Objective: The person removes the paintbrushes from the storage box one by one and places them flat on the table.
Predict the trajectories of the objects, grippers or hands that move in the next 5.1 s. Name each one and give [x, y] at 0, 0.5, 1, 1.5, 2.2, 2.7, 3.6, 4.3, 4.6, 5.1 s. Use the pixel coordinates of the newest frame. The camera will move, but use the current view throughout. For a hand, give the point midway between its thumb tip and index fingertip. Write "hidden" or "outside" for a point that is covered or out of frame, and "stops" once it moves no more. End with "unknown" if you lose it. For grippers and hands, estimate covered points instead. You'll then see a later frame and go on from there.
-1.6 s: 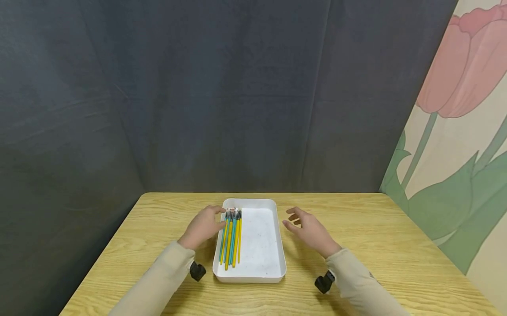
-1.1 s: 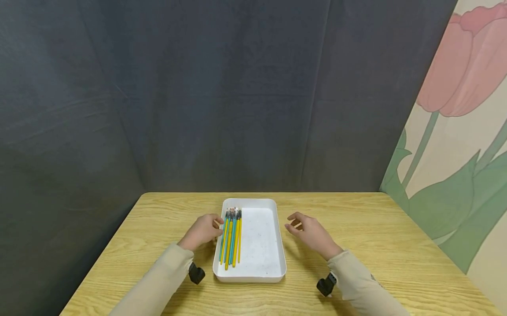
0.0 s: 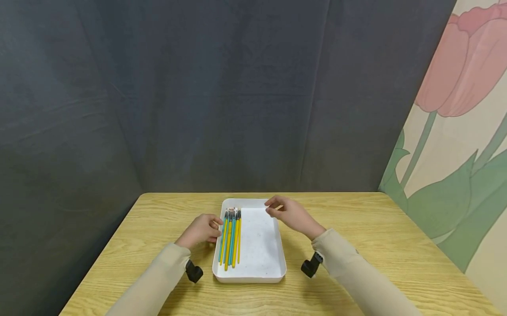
thin yellow paintbrush: [239, 237] [239, 237] [239, 237] [239, 237] [239, 237] [244, 239] [260, 221] [287, 225] [287, 231] [285, 237]
right hand: [271, 209] [251, 205] [245, 214] [245, 225] [246, 229] [248, 229] [263, 209] [290, 213] [291, 219] [289, 227]

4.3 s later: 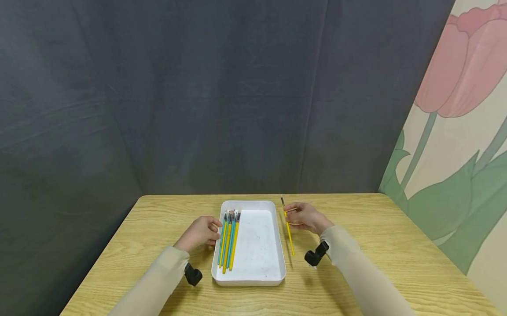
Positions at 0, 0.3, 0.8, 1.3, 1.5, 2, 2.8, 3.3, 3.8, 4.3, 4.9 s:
thin yellow paintbrush: [288, 226] [288, 233] [286, 239] [286, 241] [285, 241] [286, 242] [285, 247] stops
right hand: [291, 214] [291, 221] [289, 229] [287, 231] [287, 231] [287, 230] [294, 224] [285, 215] [265, 210] [246, 219] [240, 229]

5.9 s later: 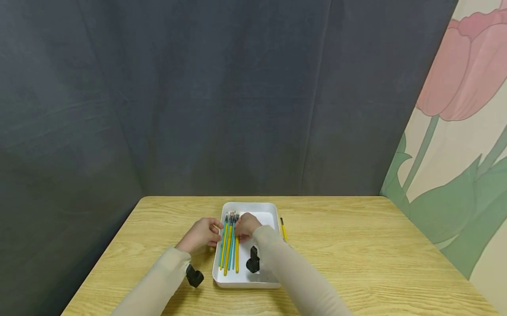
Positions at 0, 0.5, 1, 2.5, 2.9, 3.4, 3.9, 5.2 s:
thick yellow paintbrush: [237, 244] [240, 240] [249, 229] [293, 241] stops
right hand: [241, 233] [243, 227] [251, 217] [297, 229] [296, 231] [294, 233] [294, 233] [297, 229]

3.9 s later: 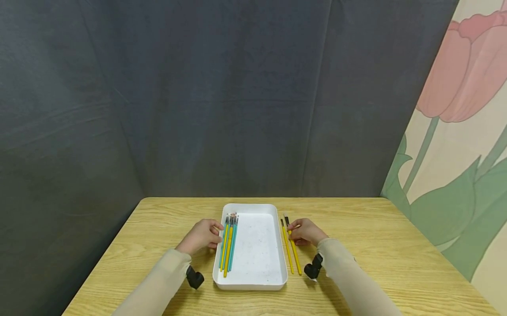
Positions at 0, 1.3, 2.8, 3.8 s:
right hand: [294, 234] [297, 231] [275, 210] [241, 234]

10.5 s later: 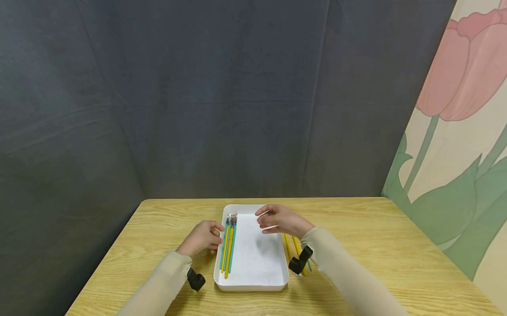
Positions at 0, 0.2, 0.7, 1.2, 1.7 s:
right hand: [263, 219] [252, 218] [242, 216] [238, 231] [239, 235]

